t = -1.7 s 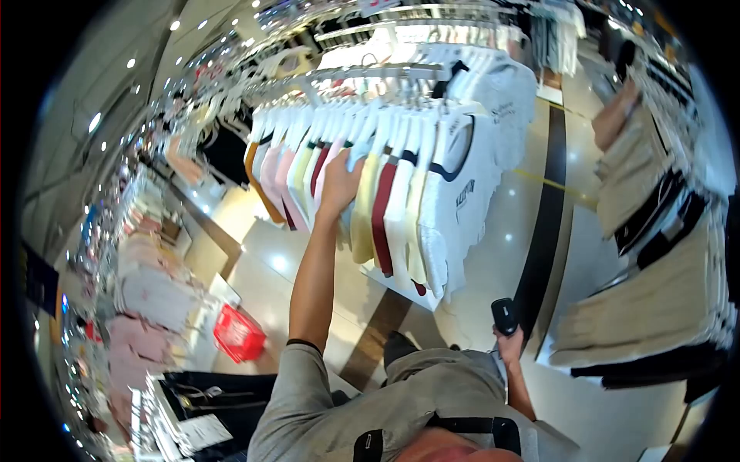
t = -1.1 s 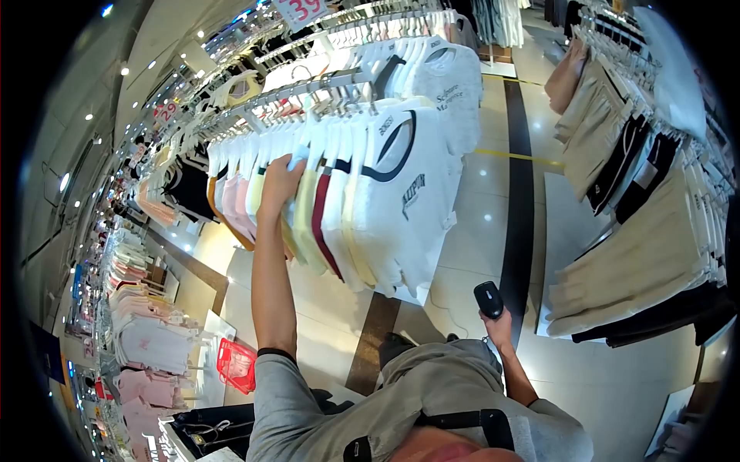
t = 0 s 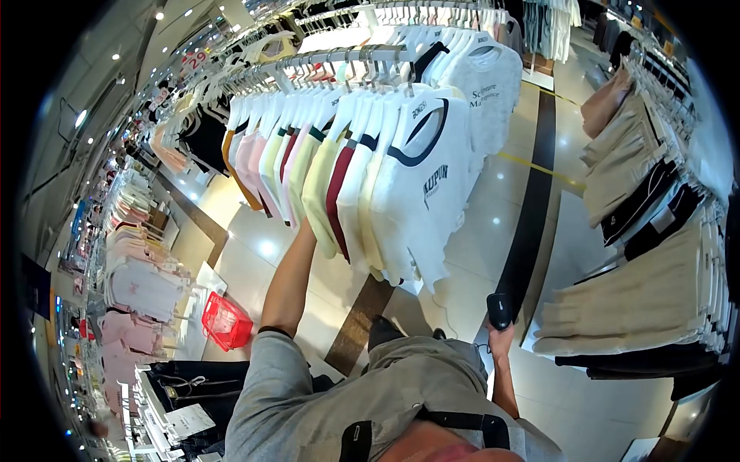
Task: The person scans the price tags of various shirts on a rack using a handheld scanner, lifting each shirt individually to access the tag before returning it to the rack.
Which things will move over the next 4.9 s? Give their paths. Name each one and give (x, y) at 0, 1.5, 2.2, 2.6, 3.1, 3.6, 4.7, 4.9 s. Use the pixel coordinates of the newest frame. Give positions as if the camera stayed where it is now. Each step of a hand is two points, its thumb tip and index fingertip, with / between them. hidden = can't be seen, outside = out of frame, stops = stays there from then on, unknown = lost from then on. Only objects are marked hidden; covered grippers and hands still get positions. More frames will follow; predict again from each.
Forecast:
black handheld barcode scanner: (498, 311) (464, 270) (447, 257) (449, 255) (413, 318) (420, 293) (451, 292) (437, 302)
light blue T-shirt with pink print on a hanger: (308, 179) (326, 330) (322, 300) (328, 289) (299, 311) (243, 328) (296, 210) (296, 208)
left hand: (343, 201)/(340, 191) (257, 357)/(247, 341) (256, 297)/(250, 281) (258, 277)/(249, 273) (210, 261)/(207, 248) (181, 242)/(178, 229) (187, 188)/(178, 182) (190, 182)/(179, 176)
right hand: (489, 322)/(494, 316) (448, 286)/(444, 265) (427, 276)/(429, 260) (422, 273)/(430, 260) (413, 348)/(404, 306) (414, 312)/(416, 292) (443, 305)/(450, 290) (431, 315)/(436, 299)

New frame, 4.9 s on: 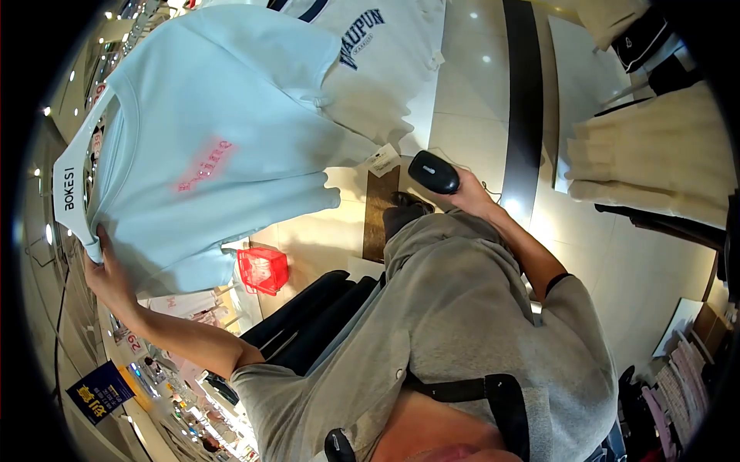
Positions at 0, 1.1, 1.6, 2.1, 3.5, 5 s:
black handheld barcode scanner: (434, 173) (450, 164) (392, 113) (443, 80) outside outside
light blue T-shirt with pink print on a hanger: (214, 156) (270, 210) (300, 305) (261, 244) (349, 16) (293, 74)
left hand: (100, 230)/(96, 229) (210, 313)/(193, 291) (266, 394)/(239, 353) (214, 291)/(208, 238) outside (196, 98)/(188, 90)
right hand: (431, 192)/(431, 169) (439, 183)/(449, 181) (372, 150)/(368, 127) (399, 89)/(419, 86) outside outside

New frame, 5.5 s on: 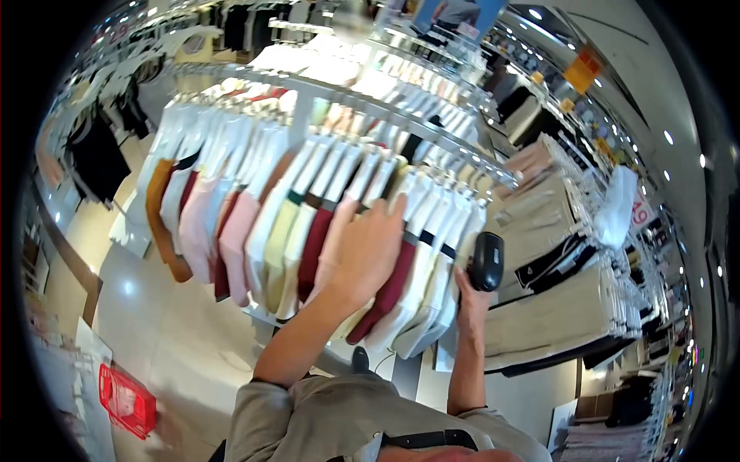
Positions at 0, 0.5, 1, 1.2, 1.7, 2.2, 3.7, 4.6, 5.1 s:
black handheld barcode scanner: (487, 261) (483, 256) (481, 254) (481, 252) (480, 253) (480, 254) (473, 284) (401, 365) (263, 338)
left hand: (387, 227)/(396, 197) (386, 207)/(383, 190) (438, 216)/(438, 196) (447, 200)/(441, 184) (463, 206)/(464, 192) (458, 207)/(461, 188) (425, 310)/(424, 285) (337, 385)/(342, 358) (288, 380)/(286, 367)
right hand: (454, 271)/(468, 263) (455, 266)/(471, 249) (459, 262)/(466, 253) (460, 265)/(465, 257) (464, 269)/(468, 253) (466, 272)/(469, 255) (451, 297)/(456, 287) (365, 371)/(381, 356) (257, 373)/(261, 319)

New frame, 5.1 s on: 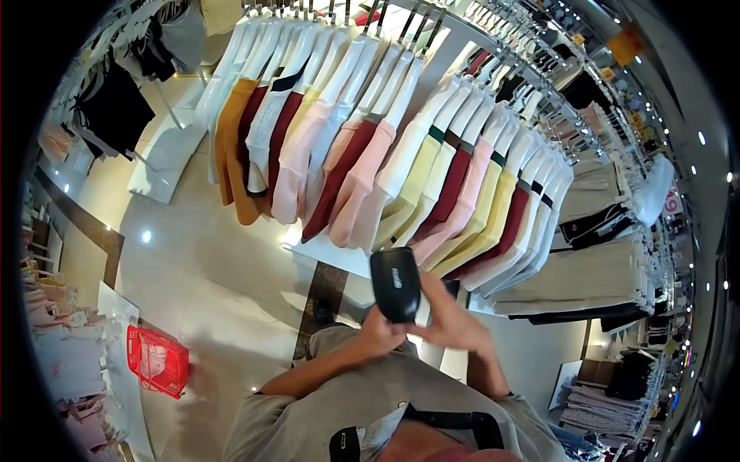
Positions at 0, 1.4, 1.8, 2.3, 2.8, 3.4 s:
black handheld barcode scanner: (395, 284) (359, 279) (359, 276) (342, 280) (354, 278) (466, 332)
maroon T-shirt with gray collar on a hanger: (449, 187) (453, 198) (453, 196) (425, 249) (434, 315) (520, 369)
left hand: (411, 325)/(410, 312) (383, 308)/(383, 301) (384, 305)/(383, 300) (370, 301)/(369, 298) (382, 301)/(383, 300) (483, 347)/(483, 347)
right hand: (402, 323)/(413, 264) (469, 144)/(485, 131) (465, 134)/(483, 122) (440, 220)/(468, 197) (479, 345)/(484, 315) (576, 425)/(579, 391)

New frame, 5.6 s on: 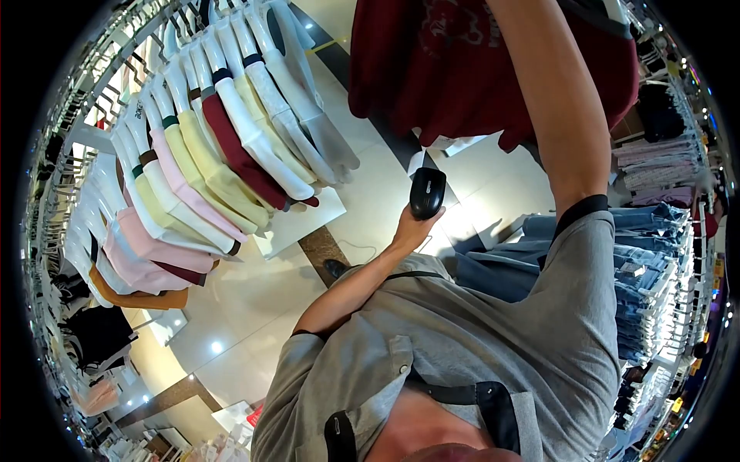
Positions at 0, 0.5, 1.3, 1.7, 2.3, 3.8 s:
black handheld barcode scanner: hidden hidden (332, 249) (333, 252) (315, 262) (300, 275)
maroon T-shirt with gray collar on a hanger: hidden hidden (436, 75) (405, 73) (328, 70) (315, 72)

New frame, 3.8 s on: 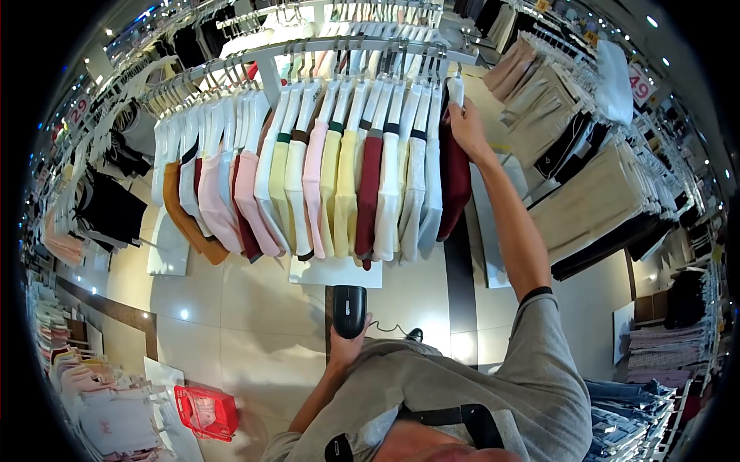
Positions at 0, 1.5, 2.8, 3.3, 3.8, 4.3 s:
black handheld barcode scanner: (349, 311) (330, 303) (345, 310) (373, 297) (296, 289) (286, 307)
left hand: (369, 317)/(363, 317) (349, 311)/(345, 309) (369, 336)/(358, 318) (221, 244)/(224, 241) (158, 194)/(154, 189) (240, 155)/(235, 132)
right hand: (451, 101)/(450, 101) (262, 177)/(254, 151) (349, 347)/(344, 319) (360, 314)/(365, 315) (282, 304)/(288, 306) (281, 326)/(282, 309)

